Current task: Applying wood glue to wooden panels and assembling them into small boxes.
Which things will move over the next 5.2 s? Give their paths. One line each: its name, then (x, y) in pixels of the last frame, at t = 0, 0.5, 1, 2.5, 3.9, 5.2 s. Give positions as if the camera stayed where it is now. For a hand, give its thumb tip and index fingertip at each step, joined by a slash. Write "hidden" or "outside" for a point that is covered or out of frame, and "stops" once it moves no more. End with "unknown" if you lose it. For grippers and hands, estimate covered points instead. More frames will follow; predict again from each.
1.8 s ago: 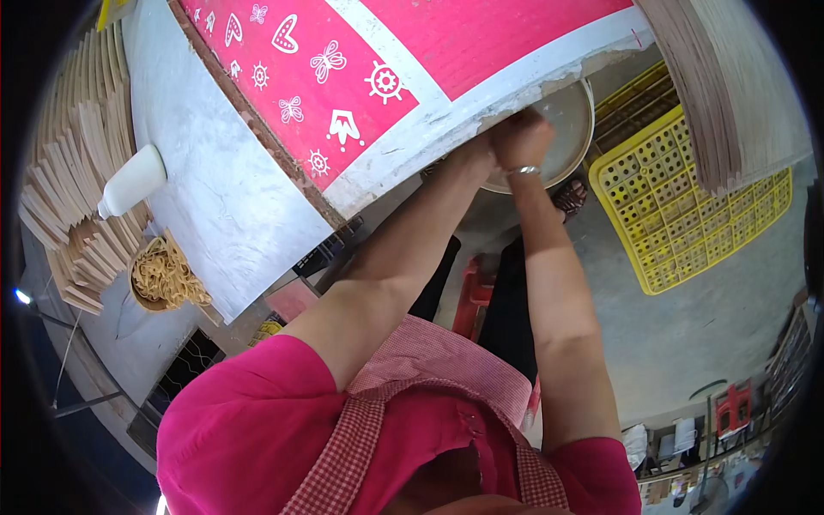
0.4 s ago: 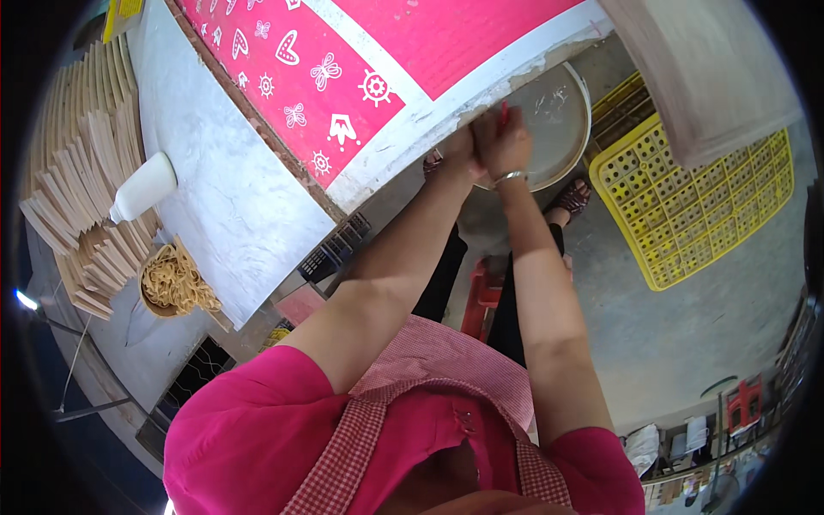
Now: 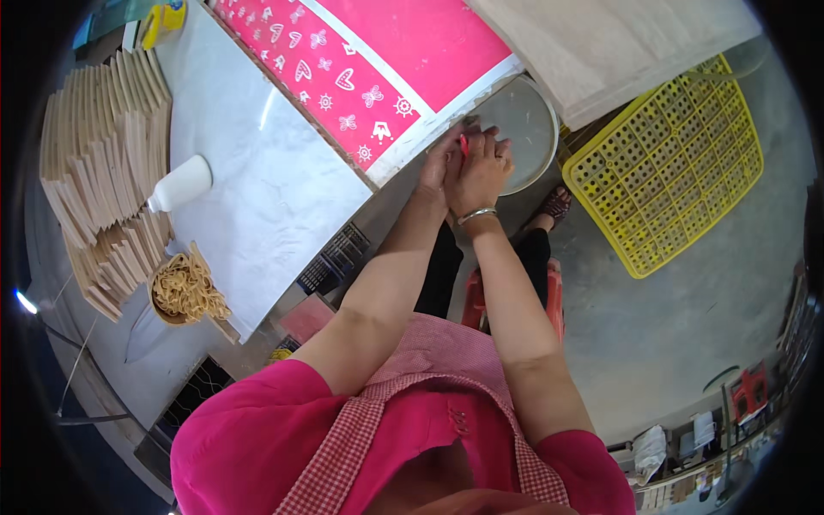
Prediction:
white glue bottle: (182, 183) (182, 183) (182, 183) (187, 180) (84, 294) (121, 312)
red nozzle cap: (463, 144) (510, 174) (498, 190) (178, 127) (76, 272) (134, 275)
left hand: (460, 123)/(472, 119) (459, 116)/(461, 126) (466, 131)/(477, 150) (232, 147)/(202, 144) (120, 261)/(110, 218) (118, 265)/(135, 218)
right hand: (458, 147)/(472, 134) (501, 170)/(492, 166) (492, 188)/(497, 170) (166, 119)/(176, 116) (93, 296)/(76, 265) (142, 296)/(136, 264)

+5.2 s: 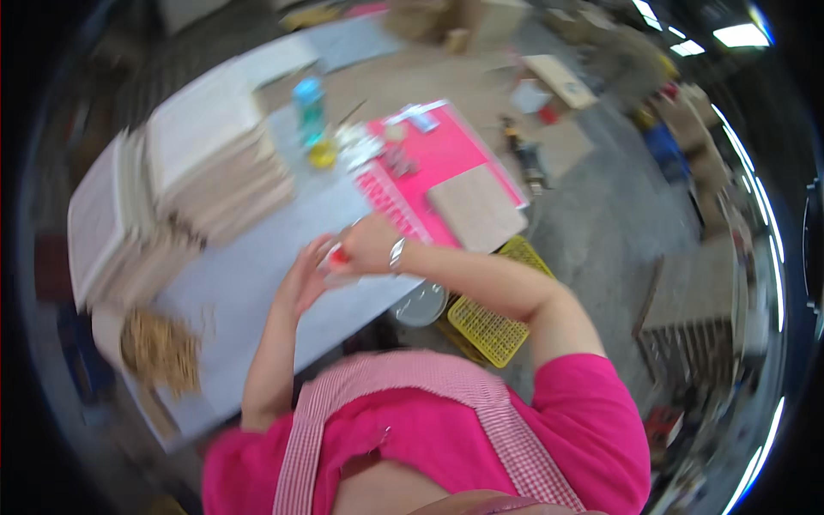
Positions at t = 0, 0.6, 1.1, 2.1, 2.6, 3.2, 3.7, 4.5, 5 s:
white glue bottle: (330, 263) (328, 262) (309, 259) (337, 240) (345, 242) (328, 243) (320, 237) (310, 241) (356, 203)
red nozzle cap: (339, 256) (318, 252) (318, 242) (344, 218) (334, 214) (319, 208) (315, 193) (294, 203) (343, 171)
pink rag: (398, 161) (398, 161) (391, 156) (353, 174) (342, 187) (336, 191) (334, 200) (337, 230) (345, 223)
left hand: (305, 245)/(332, 236) (326, 241)/(335, 243) (296, 246)/(305, 247) (324, 234)/(332, 234) (334, 229)/(352, 226) (343, 240)/(335, 227) (338, 240)/(326, 224) (315, 235)/(320, 221) (338, 184)/(357, 194)
right hand: (335, 269)/(354, 251) (309, 260)/(330, 248) (393, 169)/(389, 154) (353, 173)/(356, 161) (334, 188)/(339, 170) (325, 193)/(336, 181) (321, 210)/(331, 195) (332, 236)/(336, 221) (351, 224)/(357, 206)

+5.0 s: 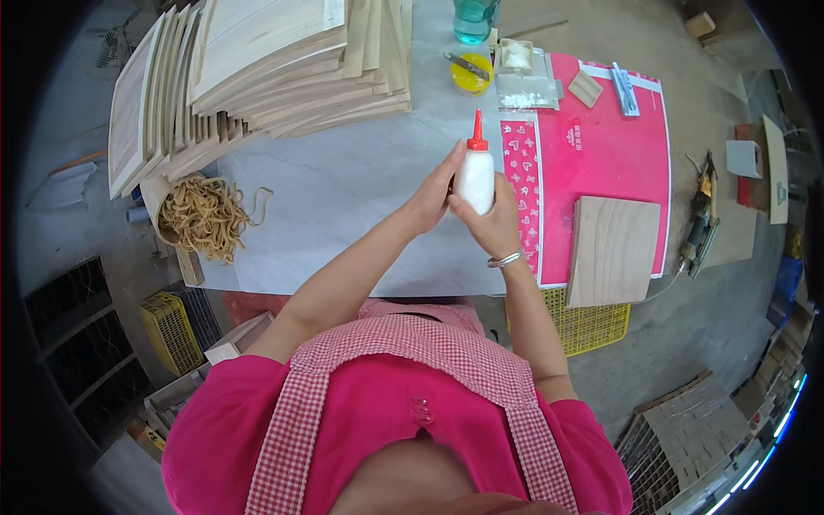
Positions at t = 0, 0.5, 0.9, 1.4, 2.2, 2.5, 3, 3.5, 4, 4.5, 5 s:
white glue bottle: (475, 180) (545, 136) (542, 142) stops
red nozzle cap: (478, 135) (545, 107) (536, 110) stops
pink rag: (446, 211) (459, 201) (478, 176) (432, 186) (588, 150) (596, 149) stops
red plastic stool: hidden hidden hidden hidden hidden hidden (420, 372) (420, 365) (431, 357) hidden hidden
left hand: (463, 144)/(485, 163) (465, 176)/(471, 184) (480, 162)/(483, 147) (438, 142)/(453, 141) (360, 250)/(350, 247) (340, 259)/(338, 243) (373, 294)/(388, 263) (363, 295)/(376, 260) (374, 307)/(391, 279) (389, 303)/(407, 275) (396, 287)/(409, 261)
right hand: (454, 203)/(478, 179) (527, 143)/(548, 144) (479, 162)/(499, 133) (419, 193)/(425, 161) (578, 159)/(588, 148) (498, 289)/(497, 288) (410, 363)/(427, 369) (397, 349)/(403, 361) (408, 316)/(408, 323) (432, 313)/(433, 316) (489, 282)/(489, 283)

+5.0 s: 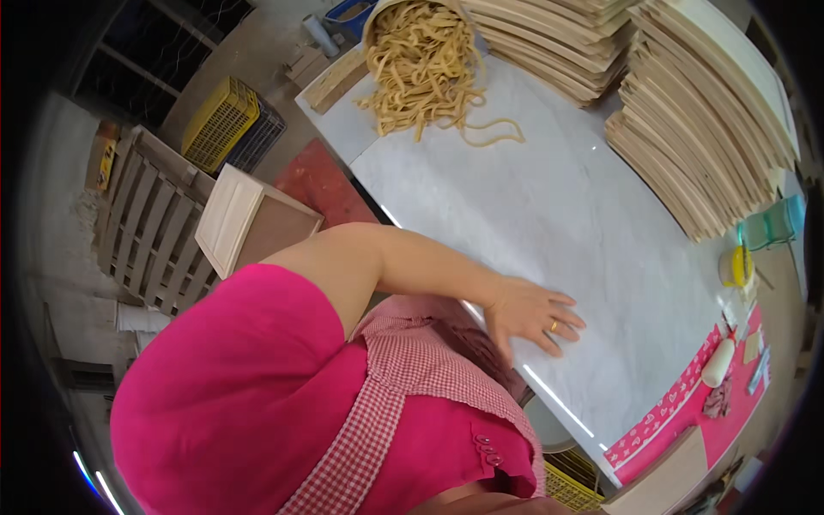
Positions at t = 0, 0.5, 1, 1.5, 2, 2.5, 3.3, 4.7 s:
open wooden box: (254, 223) (254, 223) (254, 223) (254, 223) (254, 223) (254, 223) (254, 223) (248, 204)
bunch of wooden panels: (733, 63) (733, 63) (733, 63) (738, 57) (736, 72) (737, 76) (768, 132) (765, 127)
left hand: (515, 360)/(559, 354) (432, 109)/(437, 101) (498, 129)/(512, 106) (688, 13)/outside (699, 42)/(642, 0) (694, 39)/outside (729, 120)/(691, 70) (200, 239)/(206, 247)
right hand: (514, 417)/(510, 417) (517, 451)/(515, 449) (711, 297)/(705, 289) (784, 142)/(769, 156) (780, 151)/(771, 176) (785, 143)/(770, 170) (807, 226)/(790, 228) (541, 241)/(549, 236)

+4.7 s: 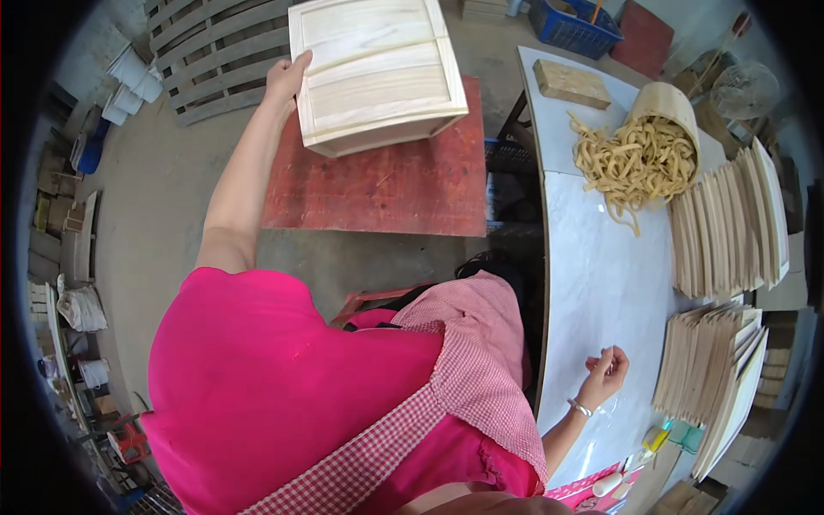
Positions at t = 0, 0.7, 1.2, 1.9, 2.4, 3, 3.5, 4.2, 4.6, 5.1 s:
open wooden box: (376, 71) (375, 141) (345, 167) (216, 322) (248, 320) hidden hidden hidden hidden hidden
bunch of wooden panels: (731, 393) (731, 393) (731, 393) (731, 393) (731, 393) (731, 393) (736, 376) (698, 412) (715, 415) (591, 358)
left hand: (310, 58)/(304, 71) (327, 215)/(318, 196) (306, 176)/(308, 164) (232, 332)/(240, 331) (253, 321)/(258, 315) (390, 210)/(403, 215) (751, 335)/(719, 307) (639, 440)/(673, 459) (688, 420)/(712, 432) (574, 332)/(573, 322)
right hand: (610, 350)/(612, 348) (565, 315)/(568, 312) (572, 308)/(575, 304) (583, 294)/(590, 293) (591, 337)/(600, 327) (616, 416)/(613, 413) (718, 454)/(706, 440) (652, 473)/(650, 474) (673, 473)/(671, 472) (602, 453)/(615, 455)

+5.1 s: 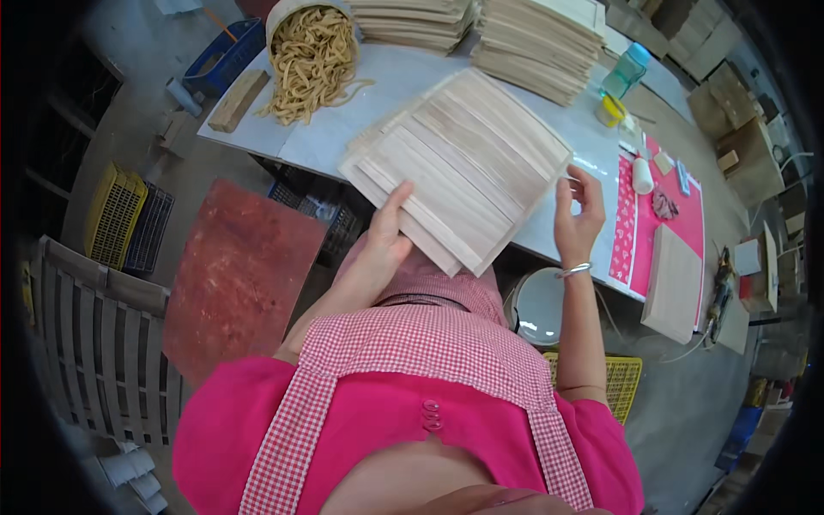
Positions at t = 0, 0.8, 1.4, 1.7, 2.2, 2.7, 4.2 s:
bunch of wooden panels: (460, 167) (481, 165) (480, 169) (468, 177) (452, 178) (428, 179) (411, 178)
left hand: (408, 182)/(413, 177) (483, 184)/(507, 194) (457, 225)/(460, 233) (445, 215)/(451, 219) (416, 216)/(413, 213) (360, 220)/(361, 216) (319, 209)/(326, 207)
right hand: (563, 182)/(572, 166) (489, 98)/(495, 93) (537, 106)/(551, 99) (499, 130)/(512, 115) (492, 117)/(508, 103) (445, 118)/(471, 112) (420, 123)/(428, 115)

